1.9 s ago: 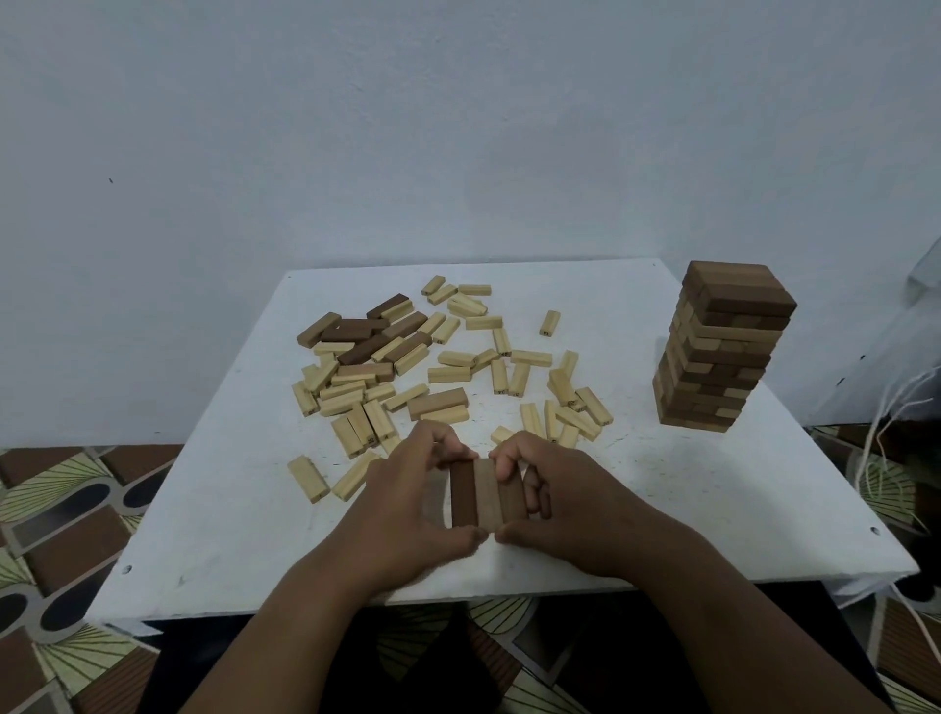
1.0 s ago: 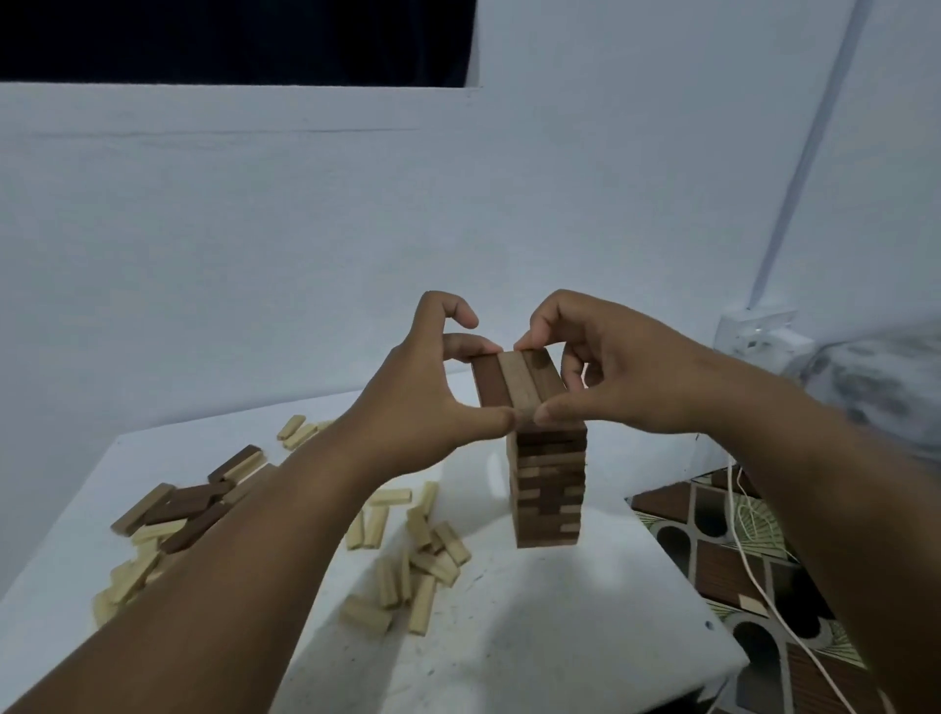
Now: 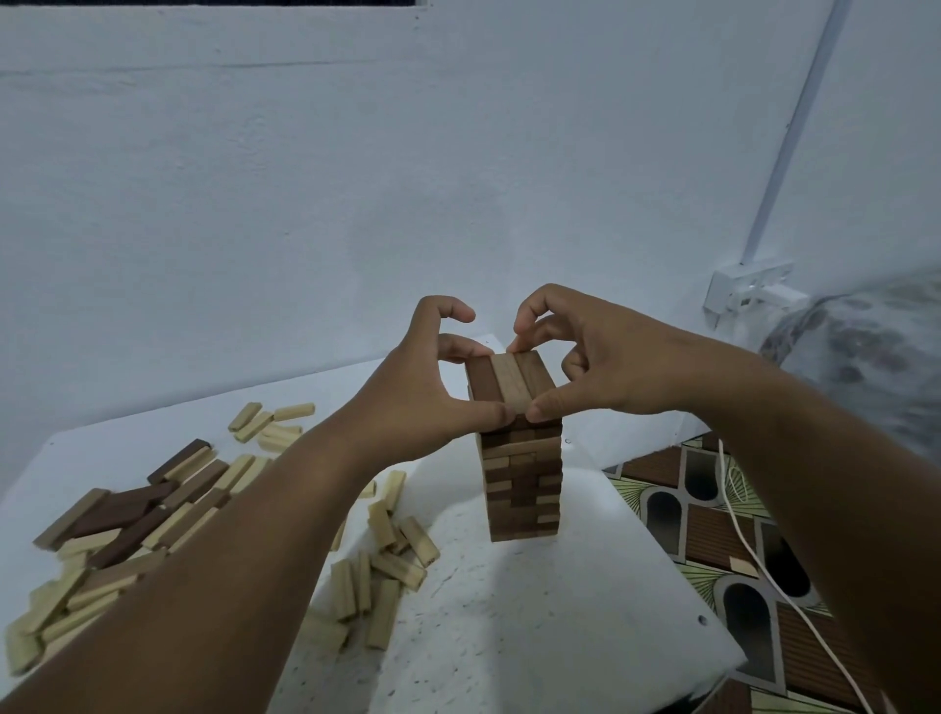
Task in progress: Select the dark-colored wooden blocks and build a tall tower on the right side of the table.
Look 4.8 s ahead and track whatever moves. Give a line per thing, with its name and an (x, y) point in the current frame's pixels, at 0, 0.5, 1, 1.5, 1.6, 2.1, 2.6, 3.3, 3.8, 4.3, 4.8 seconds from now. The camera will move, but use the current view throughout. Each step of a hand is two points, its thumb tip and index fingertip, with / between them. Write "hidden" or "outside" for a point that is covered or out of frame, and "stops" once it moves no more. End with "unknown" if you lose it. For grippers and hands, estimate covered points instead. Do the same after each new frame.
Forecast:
dark brown wooden block: (107, 517) (107, 517) (107, 517) (107, 517) (110, 516) (141, 513) (40, 502) (212, 710) outside outside outside
medium brown wooden block: (194, 517) (194, 517) (194, 517) (194, 517) (187, 525) (162, 493) (184, 483) outside outside outside outside
brown wooden block: (194, 484) (194, 484) hidden hidden hidden hidden hidden hidden (363, 653) outside outside
left hand: (512, 411)/(472, 320) (503, 428)/(469, 301) (162, 467)/(165, 436) (46, 511)/(65, 503) (56, 524)/(98, 507) (96, 531)/(116, 512) (49, 512)/(47, 498) outside/(183, 687) outside outside outside
right hand: (525, 412)/(519, 335) (520, 409)/(508, 322) (224, 412)/(230, 397) (214, 499)/(163, 516) (228, 503)/(181, 520) (208, 489)/(186, 480) (213, 482)/(182, 485) outside/(280, 696) (362, 701)/(348, 655) outside outside

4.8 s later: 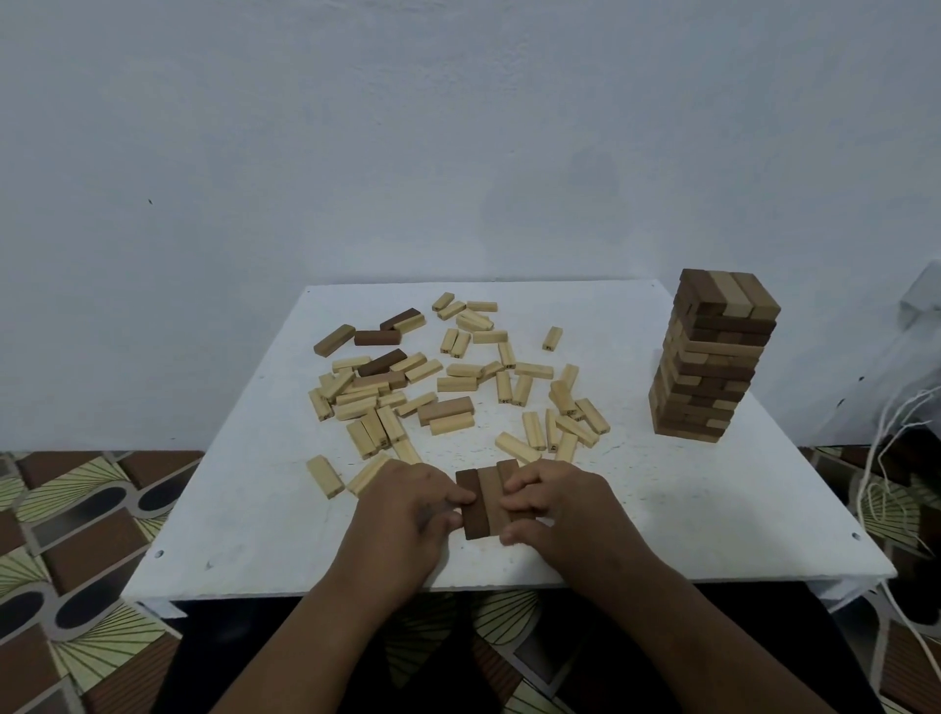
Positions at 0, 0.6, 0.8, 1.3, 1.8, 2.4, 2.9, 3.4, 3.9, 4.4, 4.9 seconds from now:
dark brown wooden block: (472, 504) (472, 512) (471, 515) (472, 520) (488, 526) (490, 524) (518, 446) (705, 271) (744, 278) (737, 290) (739, 289)
medium brown wooden block: (494, 501) (492, 499) (491, 500) (490, 503) (489, 502) (492, 501) (515, 425) (701, 250) (742, 261) (735, 274) (732, 273)
brown wooden block: (512, 483) (507, 476) (503, 476) (503, 487) (488, 482) (492, 482) (512, 408) (689, 236) (733, 250) (728, 263) (724, 264)
left hand: (458, 519)/(475, 498) (453, 515)/(482, 478) (452, 521)/(476, 486) (471, 536)/(472, 505) (471, 541)/(482, 500) (467, 533)/(463, 462) (492, 465)/(447, 399) (661, 286)/(623, 220) (712, 283)/(684, 223) (712, 289)/(677, 229) (684, 287)/(645, 216)
right hand: (496, 525)/(493, 494) (498, 525)/(498, 510) (497, 531)/(497, 512) (472, 557)/(482, 508) (513, 547)/(519, 504) (515, 546)/(522, 488) (550, 466)/(567, 423) (742, 288)/(778, 243) (777, 291)/(816, 245) (764, 309)/(810, 261) (750, 291)/(793, 230)

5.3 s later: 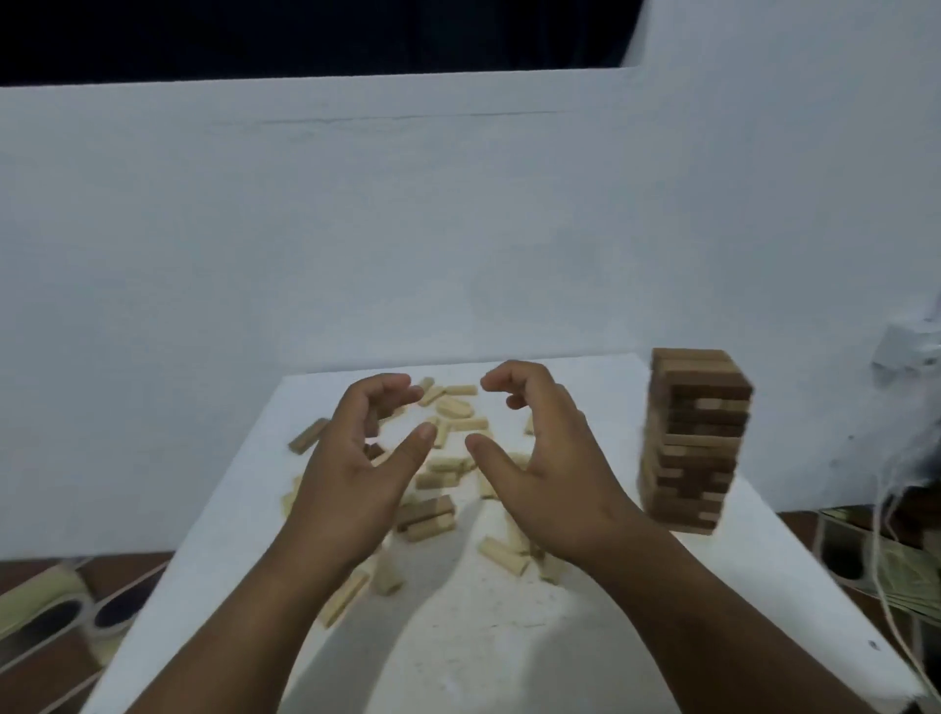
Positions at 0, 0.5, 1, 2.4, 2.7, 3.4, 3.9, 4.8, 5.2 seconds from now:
dark brown wooden block: (357, 460) (357, 460) (369, 449) (429, 601) (429, 612) (439, 621) (439, 623) (652, 333) (689, 333)
medium brown wooden block: (425, 509) (411, 513) (403, 442) (529, 602) (529, 600) (487, 615) (485, 616) (718, 329) (745, 331)
reddish brown wooden block: (357, 480) (357, 480) (357, 480) (357, 480) (357, 480) (469, 609) (468, 614) (664, 340) (697, 341)
left hand: (432, 424)/(417, 383) (325, 469)/(323, 454) (365, 447)/(361, 449) (433, 604)/(430, 552) (437, 622)/(437, 574) (451, 650)/(451, 588) (474, 658)/(460, 589) (686, 374)/(652, 279) (717, 357)/(682, 279)
right hand: (471, 436)/(484, 380) (419, 505)/(404, 506) (401, 456)/(397, 449) (520, 618)/(530, 582) (521, 619)/(500, 597) (479, 679)/(472, 594) (465, 655)/(454, 574) (682, 376)/(690, 300) (714, 370)/(716, 299)

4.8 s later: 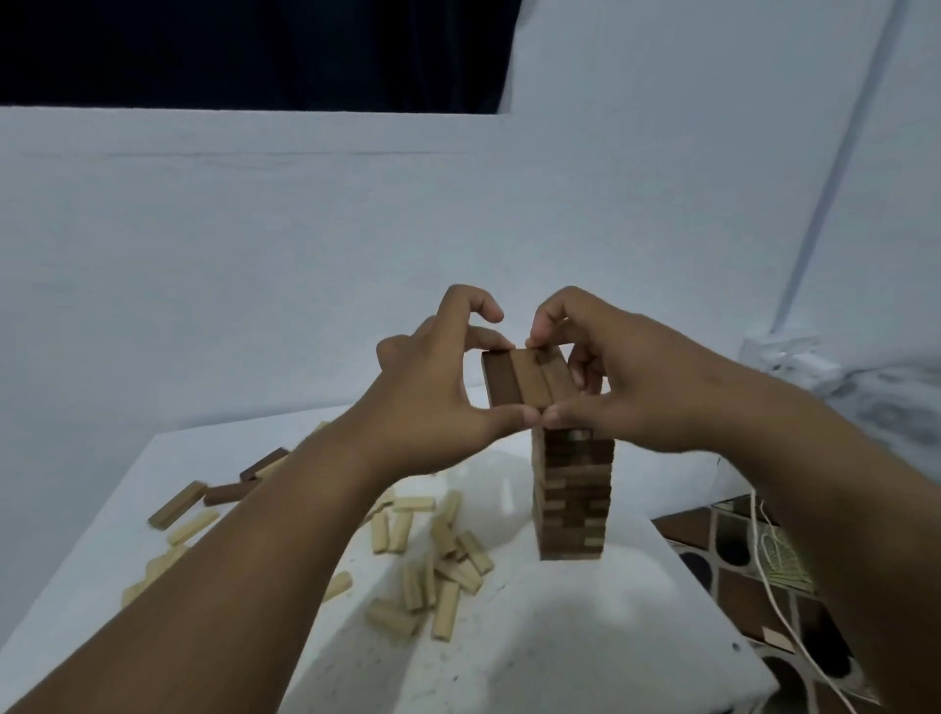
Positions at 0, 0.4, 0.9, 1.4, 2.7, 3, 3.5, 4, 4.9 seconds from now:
dark brown wooden block: (501, 380) (549, 371) (553, 387) hidden hidden hidden hidden (543, 399) (543, 399)
medium brown wooden block: (557, 374) (595, 368) (597, 384) hidden hidden hidden hidden (590, 397) (590, 397)
reddish brown wooden block: (529, 378) (571, 371) (574, 386) hidden hidden hidden hidden (567, 398) (567, 398)
tan brown wooden block: (178, 505) (178, 505) (178, 505) (178, 505) (171, 480) (155, 482) (207, 535) (306, 697) outside
dark reddish wooden block: (231, 493) (231, 493) (231, 493) hidden (233, 450) (252, 478) (299, 544) outside (405, 674)
dark brown wooden block: (263, 464) (263, 464) (263, 464) hidden hidden (255, 467) (279, 534) outside outside
left hand: (540, 416)/(502, 324) (580, 391)/(545, 317) (583, 405)/(549, 322) (486, 403)/(463, 312) (160, 484)/(158, 465) (154, 469)/(156, 474) (204, 518)/(211, 529) (318, 678)/(322, 656) outside
right hand: (538, 418)/(537, 344) (578, 404)/(573, 336) (582, 422)/(572, 348) (512, 372)/(512, 308) (232, 463)/(215, 446) (239, 479)/(264, 450) (258, 573)/(268, 511) outside/(348, 666) (410, 691)/(411, 690)

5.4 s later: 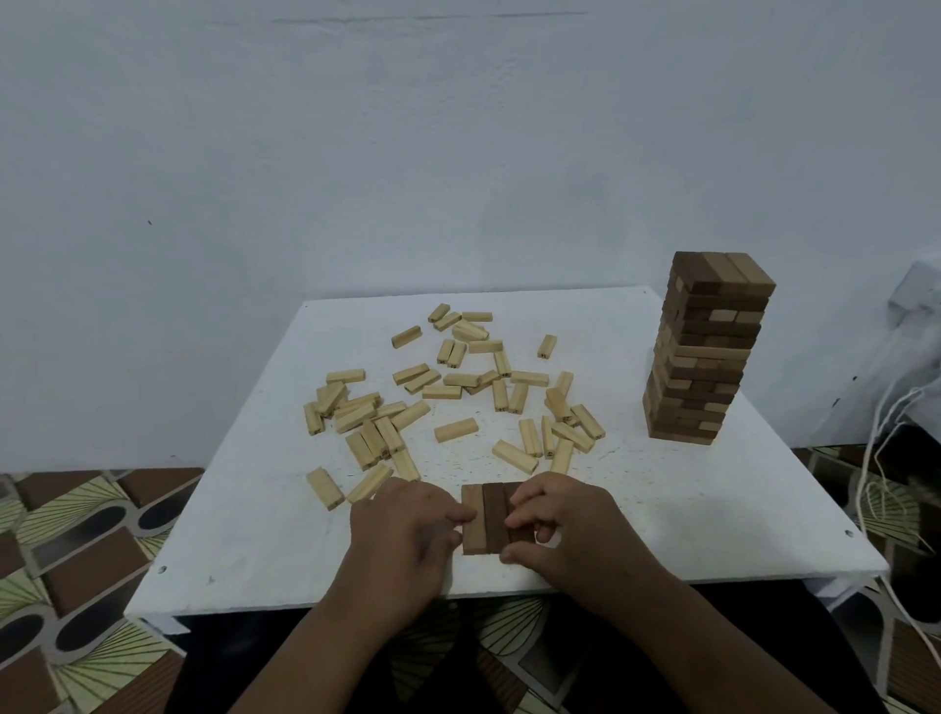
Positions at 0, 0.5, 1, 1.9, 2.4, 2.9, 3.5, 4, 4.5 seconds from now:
tan brown wooden block: (473, 518) (473, 539) (479, 544) (510, 460) (726, 227) (735, 262) stops
dark reddish wooden block: (519, 514) (508, 511) (491, 504) (506, 417) (704, 201) (719, 239) stops
dark brown wooden block: (496, 517) (489, 522) (485, 522) (509, 437) (715, 210) (728, 248) stops
left hand: (458, 533)/(473, 494) (468, 555)/(467, 522) (459, 556)/(483, 488) (474, 475)/(473, 416) (680, 251)/(643, 207) (710, 260)/(678, 210) (701, 219)/(661, 227) (674, 232)/(689, 240) (686, 235)/(758, 268)
right hand: (496, 553)/(498, 518) (475, 582)/(481, 507) (491, 571)/(490, 516) (540, 491)/(567, 435) (763, 235)/(798, 188) (764, 268)/(782, 231) (853, 224)/(769, 229) (857, 222)/(773, 231) (814, 264)/(738, 280)

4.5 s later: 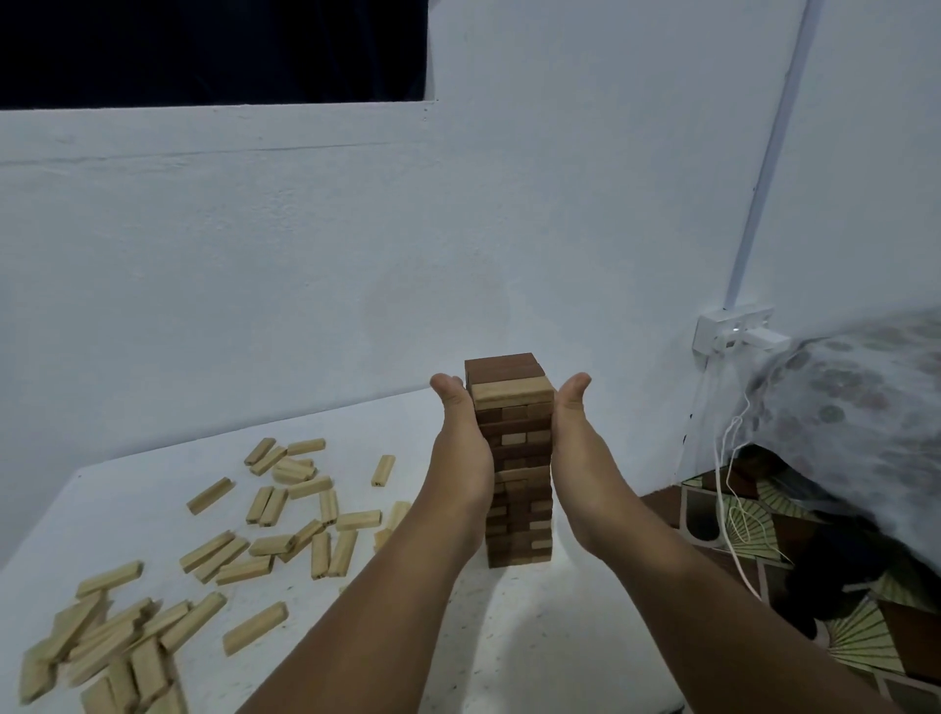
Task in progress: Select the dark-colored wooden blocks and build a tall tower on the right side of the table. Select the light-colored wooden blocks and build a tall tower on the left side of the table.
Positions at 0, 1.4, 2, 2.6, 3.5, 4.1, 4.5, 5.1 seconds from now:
left hand: (448, 368)/(530, 386) (46, 698)/(75, 680) outside outside outside outside outside outside
right hand: (575, 376)/(517, 398) (154, 657)/(146, 632) outside outside outside outside outside outside

